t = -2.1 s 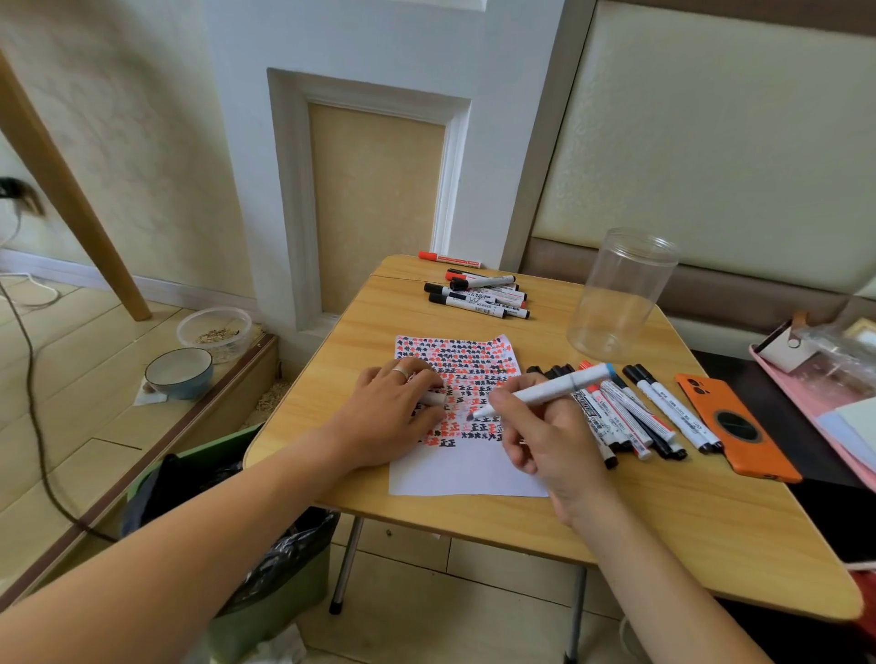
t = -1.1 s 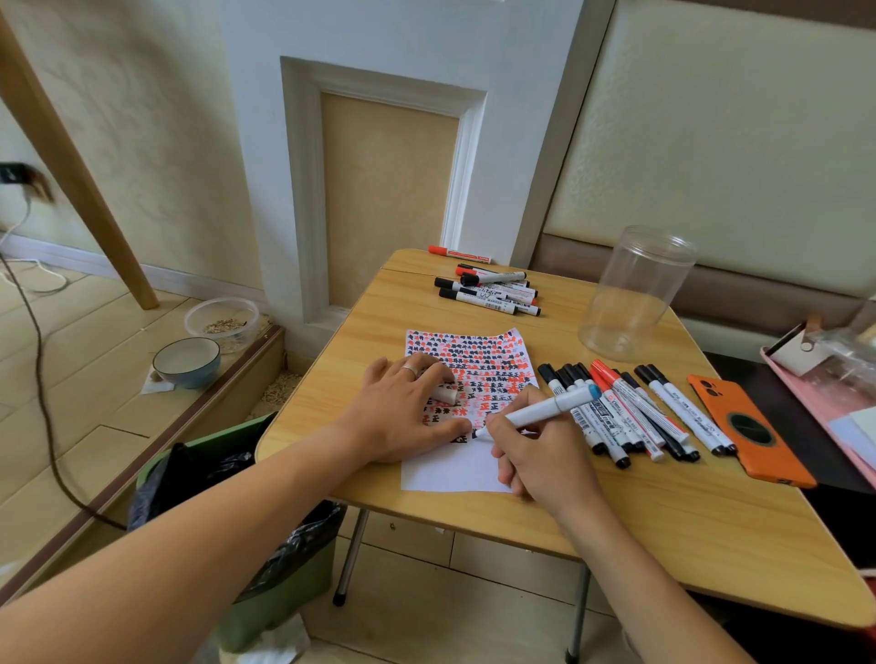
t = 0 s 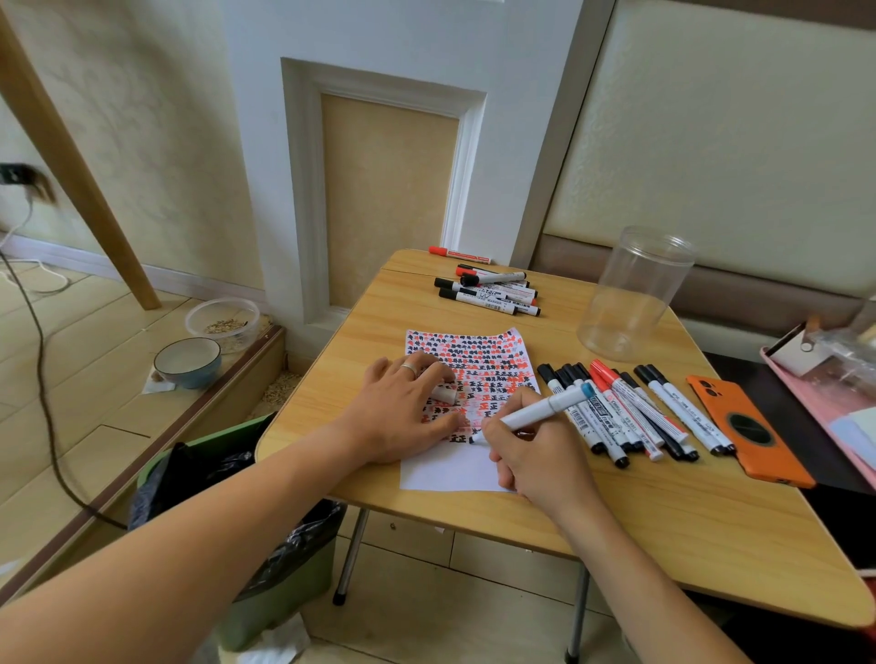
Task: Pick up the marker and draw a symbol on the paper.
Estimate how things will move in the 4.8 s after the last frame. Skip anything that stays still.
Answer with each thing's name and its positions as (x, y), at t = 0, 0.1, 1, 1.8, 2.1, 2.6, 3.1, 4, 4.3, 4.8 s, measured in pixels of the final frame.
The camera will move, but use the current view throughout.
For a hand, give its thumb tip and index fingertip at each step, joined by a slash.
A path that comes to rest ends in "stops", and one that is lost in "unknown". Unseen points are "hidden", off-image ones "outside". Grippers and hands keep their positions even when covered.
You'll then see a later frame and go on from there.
white marker with blue end: (535, 413) (537, 412) (545, 400) (473, 407) (474, 402) (468, 401) (447, 397) (231, 460) hidden hidden
white marker cap: (443, 394) (444, 395) (475, 408) (428, 386) (430, 382) (426, 382) (406, 385) (261, 431) hidden hidden
left hand: (462, 409)/(452, 380) (451, 404)/(451, 386) (500, 416)/(492, 400) (462, 403)/(457, 395) (462, 397)/(453, 393) (461, 392)/(447, 394) (439, 404)/(442, 385) (242, 467)/(228, 459) (265, 394)/(262, 395) (413, 368)/(433, 355)
right hand: (487, 420)/(503, 431) (490, 419)/(507, 430) (503, 393)/(497, 420) (469, 419)/(477, 416) (472, 411)/(485, 415) (470, 409)/(488, 418) (441, 403)/(454, 404) (423, 395)/(437, 372) (423, 395)/(436, 372) (441, 387)/(438, 370)

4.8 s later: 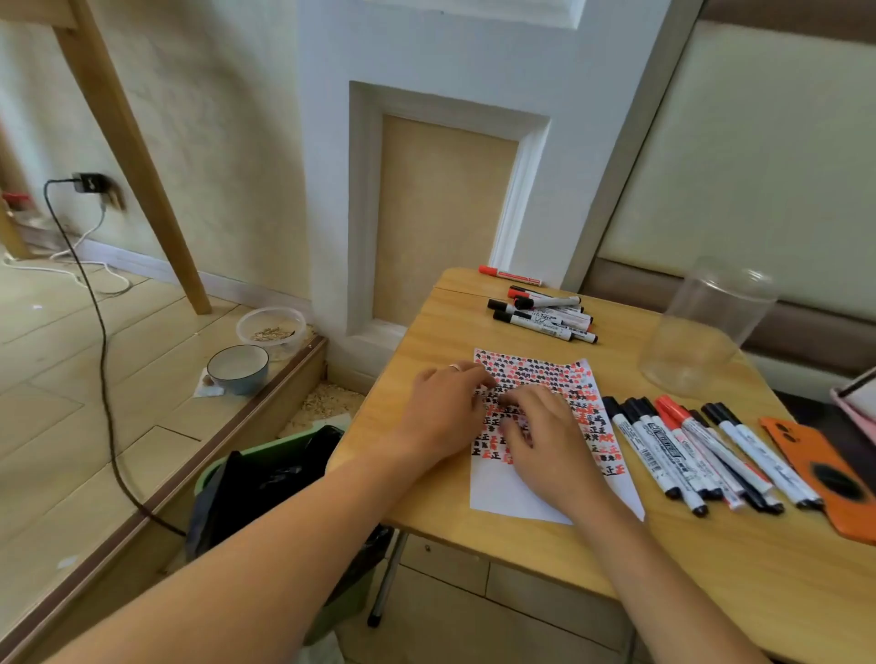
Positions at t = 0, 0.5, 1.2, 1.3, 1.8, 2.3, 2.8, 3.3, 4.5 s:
black whiteboard marker with white barrel: (532, 326) (532, 326) (534, 329) (533, 327) (545, 388) (549, 436) (550, 436) (569, 448) (599, 433)
black marker cap: (502, 316) (502, 316) (506, 321) (505, 318) (512, 380) (508, 384) (504, 388) (499, 393) (512, 412)
left hand: (475, 393)/(494, 380) (491, 381)/(506, 373) (491, 379)/(505, 368) (490, 381)/(506, 369) (518, 379)/(526, 379) (541, 416)/(527, 442) (546, 419)/(523, 438) (513, 399)/(512, 389) (523, 432)/(505, 386)
right hand: (505, 415)/(500, 397) (527, 372)/(519, 365) (533, 323)/(534, 320) (531, 323)/(533, 321) (544, 395)/(546, 387) (546, 437)/(542, 429) (540, 434)/(541, 433) (540, 434)/(550, 435) (599, 419)/(584, 386)

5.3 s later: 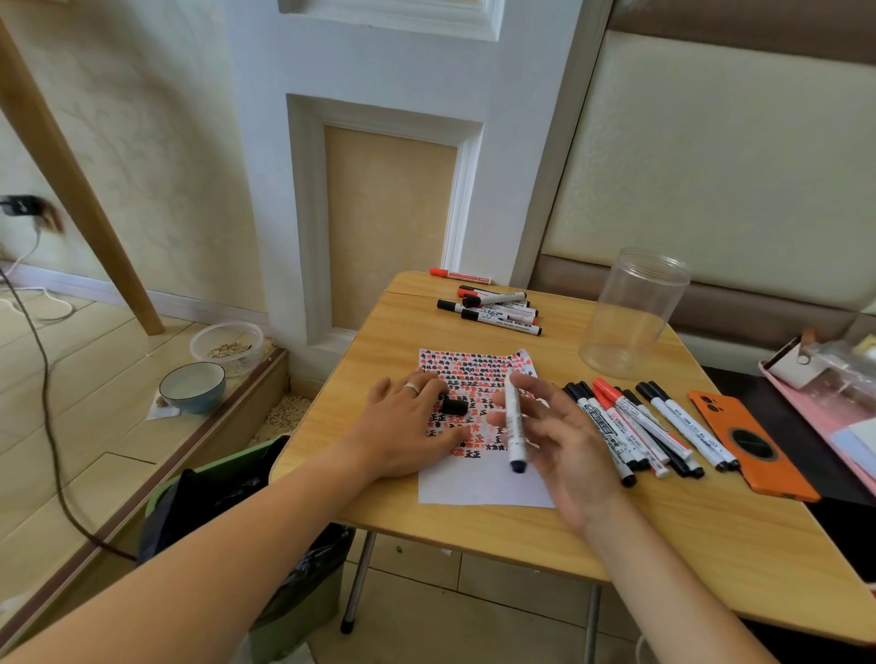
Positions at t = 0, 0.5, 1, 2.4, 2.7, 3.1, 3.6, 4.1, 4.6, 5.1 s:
black whiteboard marker with white barrel: (515, 424) (553, 422) (549, 428) (549, 429) (548, 430) (543, 431) (545, 429) (557, 422) (557, 420) (512, 413)
black marker cap: (454, 407) (455, 407) (455, 407) (455, 407) (455, 407) (455, 407) (455, 407) (458, 418) (493, 432) (458, 414)
left hand: (466, 424)/(448, 383) (469, 424)/(451, 378) (472, 430)/(451, 378) (471, 429)/(451, 379) (471, 430)/(451, 380) (471, 429)/(452, 380) (472, 429)/(452, 380) (460, 428)/(471, 416) (499, 439)/(498, 425) (481, 419)/(473, 413)
right hand: (524, 421)/(507, 383) (507, 407)/(506, 408) (494, 425)/(513, 445) (496, 431)/(511, 446) (499, 432)/(512, 445) (493, 431)/(509, 447) (494, 437)/(514, 446) (498, 415)/(514, 435) (498, 405)/(511, 428) (527, 389)/(522, 411)

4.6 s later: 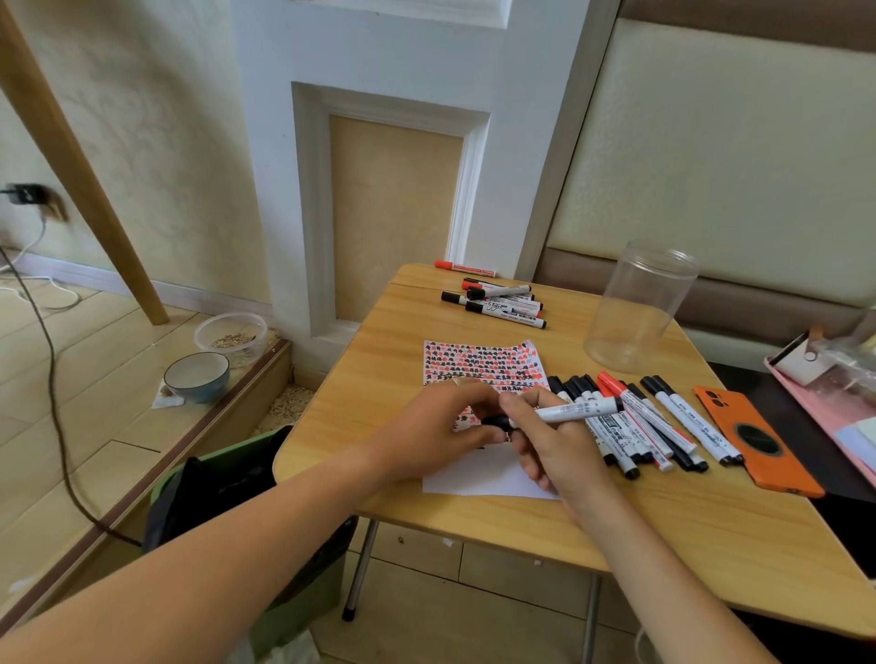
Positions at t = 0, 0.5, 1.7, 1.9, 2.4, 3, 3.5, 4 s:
black whiteboard marker with white barrel: (561, 412) (516, 405) (475, 409) (443, 400) (263, 382) hidden hidden hidden
black marker cap: (497, 423) (462, 406) (439, 399) (400, 393) hidden hidden hidden hidden
left hand: (503, 430)/(502, 416) (484, 411)/(477, 404) (484, 417)/(482, 402) (443, 404)/(441, 390) (262, 379)/(252, 387) (282, 393)/(275, 389) (422, 370)/(436, 354) (439, 369)/(448, 350)
right hand: (502, 397)/(514, 419) (532, 381)/(526, 402) (495, 406)/(496, 422) (475, 403)/(480, 396) (448, 408)/(449, 378) (442, 407)/(446, 378) (441, 407)/(445, 376) (468, 356)/(467, 351)

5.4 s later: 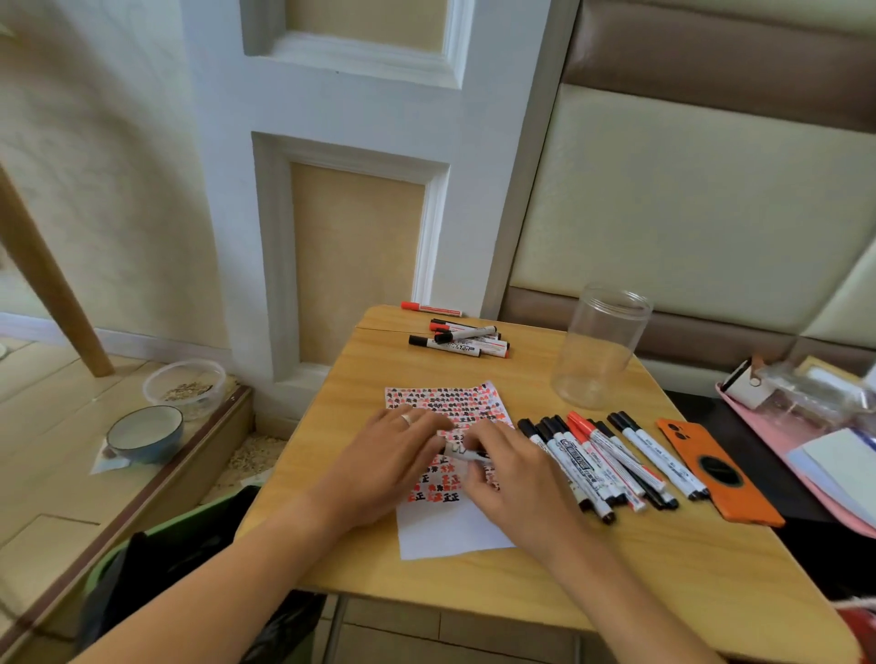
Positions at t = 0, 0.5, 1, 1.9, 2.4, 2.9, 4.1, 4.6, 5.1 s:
black whiteboard marker with white barrel: (465, 455) (466, 466) (484, 466) (508, 454) (535, 441) (526, 456) stops
left hand: (443, 435)/(449, 433) (466, 452)/(444, 473) (451, 443)/(434, 456) (427, 456)/(413, 410) (429, 460)/(415, 414) (436, 468)/(415, 414) stops
right hand: (472, 465)/(469, 454) (460, 473)/(467, 470) (458, 464)/(471, 461) (496, 450)/(490, 438) (487, 443)/(486, 442) (479, 465)/(489, 478) (479, 471)/(487, 481) stops

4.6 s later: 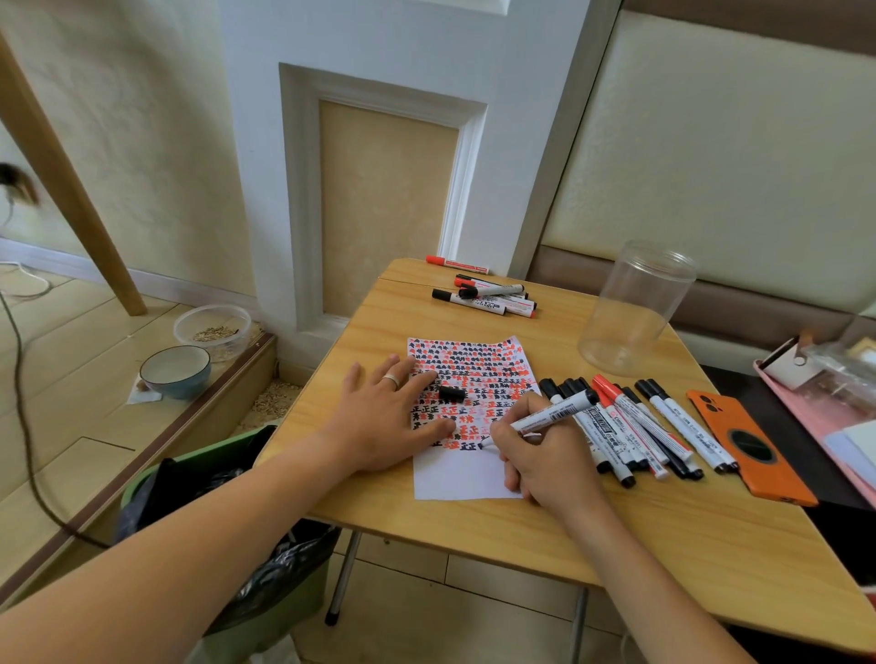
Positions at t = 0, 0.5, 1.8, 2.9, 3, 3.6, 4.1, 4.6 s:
black whiteboard marker with white barrel: (545, 418) (542, 417) (550, 409) (494, 410) (494, 409) (418, 364) (220, 393) (228, 498)
black marker cap: (452, 394) (452, 394) (482, 419) (439, 403) (438, 402) hidden hidden hidden
left hand: (452, 417)/(436, 366) (452, 417)/(436, 366) (485, 426)/(490, 418) (482, 415)/(480, 406) (482, 413)/(479, 405) (399, 376)/(395, 366) (215, 423)/(205, 415) (215, 498)/(206, 493)
right hand: (495, 422)/(505, 435) (492, 426)/(503, 439) (497, 411)/(501, 413) (512, 402)/(510, 410) (510, 402)/(509, 411) (457, 394)/(460, 374) (420, 397)/(425, 376) (408, 401)/(413, 378)

